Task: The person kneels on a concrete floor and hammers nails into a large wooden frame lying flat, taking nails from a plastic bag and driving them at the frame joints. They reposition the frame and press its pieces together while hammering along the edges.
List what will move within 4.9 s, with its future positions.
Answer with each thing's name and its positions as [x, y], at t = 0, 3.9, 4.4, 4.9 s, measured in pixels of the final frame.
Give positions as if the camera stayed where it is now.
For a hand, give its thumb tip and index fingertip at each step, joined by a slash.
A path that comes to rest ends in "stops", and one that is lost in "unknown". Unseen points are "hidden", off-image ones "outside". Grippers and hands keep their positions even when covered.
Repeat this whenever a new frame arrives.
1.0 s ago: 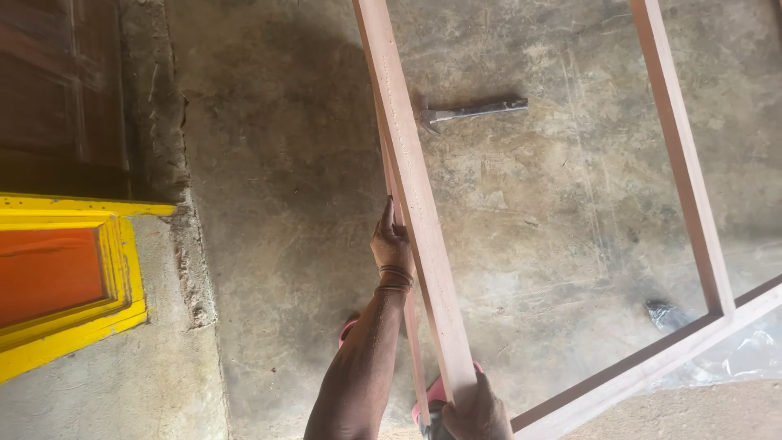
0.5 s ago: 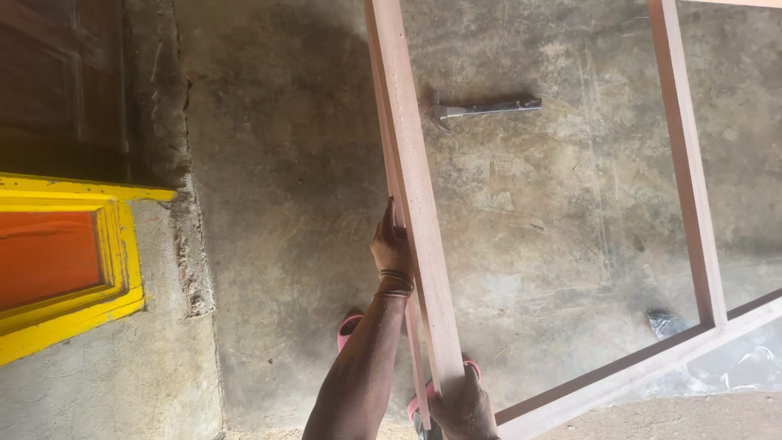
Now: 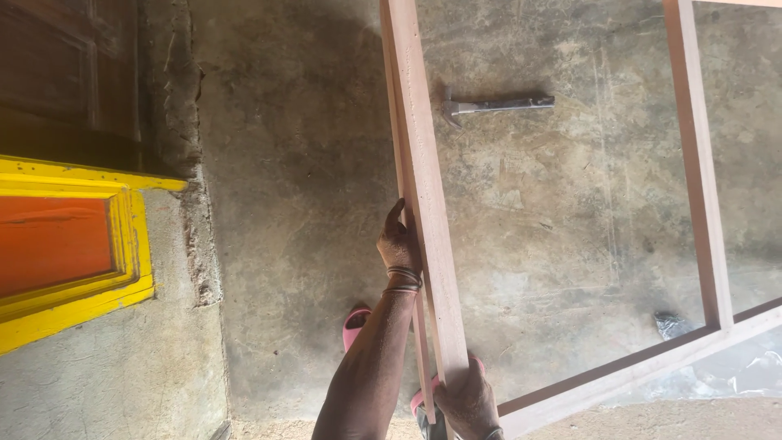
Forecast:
large wooden frame: [698, 153] outside [617, 22] [662, 114]
notched wooden side panel: [407, 208] [387, 91] [391, 91] [400, 126]
left hand: [409, 216]/[401, 201] outside outside outside

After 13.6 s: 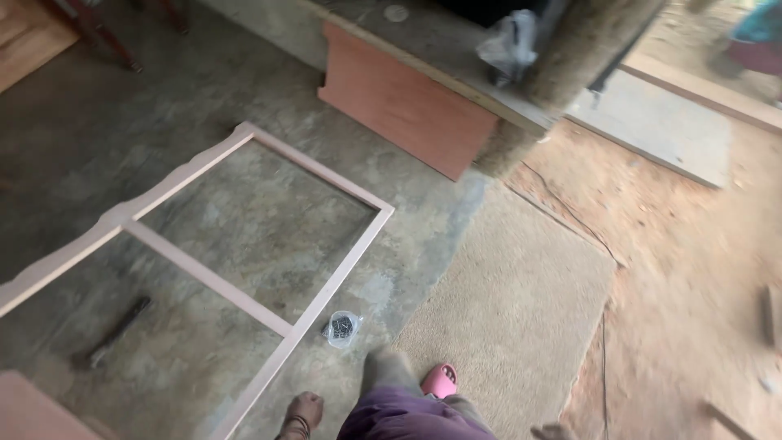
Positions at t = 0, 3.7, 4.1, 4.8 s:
large wooden frame: [205, 276] [216, 217] [217, 205] [215, 176]
notched wooden side panel: [406, 104] [369, 102] [348, 91] [325, 99]
left hand: [321, 390]/[318, 396] [372, 169]/[360, 180] [373, 161]/[363, 171] [374, 141]/[364, 152]
right hand: [534, 411]/[534, 405] [424, 124]/[429, 120] [383, 113]/[386, 115] [343, 121]/[337, 118]

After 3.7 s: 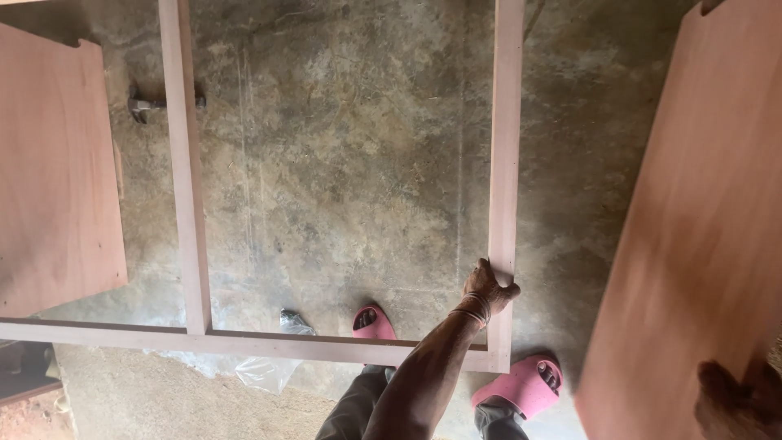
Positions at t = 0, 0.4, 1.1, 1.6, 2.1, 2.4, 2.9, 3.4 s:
large wooden frame: [184, 153] [171, 152] [106, 149] [57, 149] [43, 155] [42, 160] [56, 152] [58, 147]
notched wooden side panel: [696, 232] [667, 205] [566, 169] [534, 175] [505, 160] [452, 143] [452, 147] [454, 111]
left hand: [517, 289]/[487, 270] [526, 300]/[497, 280] [537, 340]/[501, 312] [519, 355]/[485, 321] [501, 353]/[469, 316] [505, 352]/[474, 315] [506, 345]/[478, 317] [495, 344]/[464, 311]
right hand: [730, 363]/[755, 375] [680, 282]/[679, 292] [565, 213]/[572, 186] [523, 201]/[537, 161] [500, 194]/[515, 163] [503, 191]/[498, 170] [486, 211]/[485, 186] [483, 344]/[465, 343]

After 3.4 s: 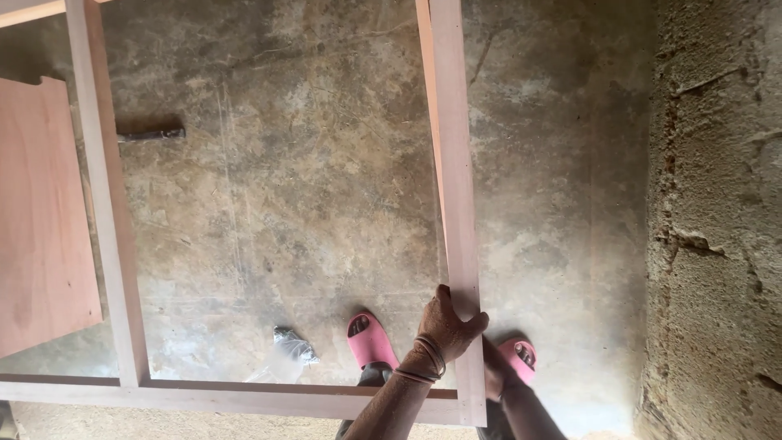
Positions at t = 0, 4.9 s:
large wooden frame: [108, 183] [99, 212]
notched wooden side panel: [434, 134] [441, 161]
left hand: [485, 318]/[456, 297] [506, 305]/[465, 285]
right hand: [470, 329]/[454, 331] outside/[469, 433]

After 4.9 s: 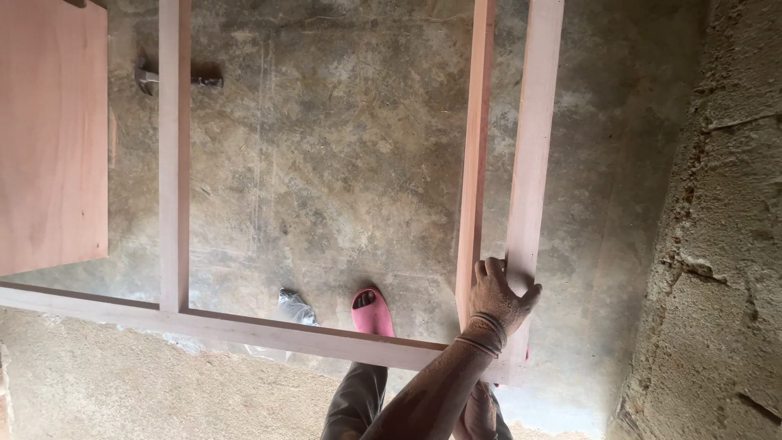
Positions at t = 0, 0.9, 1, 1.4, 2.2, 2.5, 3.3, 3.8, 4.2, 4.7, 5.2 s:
large wooden frame: [174, 134] [175, 114] [177, 113] [171, 129] [161, 156] [163, 160] [215, 149] [167, 161] [158, 163] [178, 159] [194, 137]
notched wooden side panel: [474, 153] [490, 157] [492, 162] [492, 157] [491, 168] stops
left hand: [537, 288]/[498, 265] [201, 279]/[171, 282] [199, 282]/[171, 281] [197, 284]/[177, 282] [180, 285]/[170, 284] [181, 286]/[175, 285] [156, 304]/[152, 278] outside outside outside outside
right hand: [471, 424]/[469, 406] [481, 365]/[486, 349] [481, 365]/[482, 349] [483, 360]/[479, 349] [340, 368]/[355, 364] [189, 270]/[225, 246] [211, 252]/[236, 241] [210, 250]/[211, 260] [197, 254]/[200, 262] [215, 250]/[225, 248] [205, 254]/[225, 248]

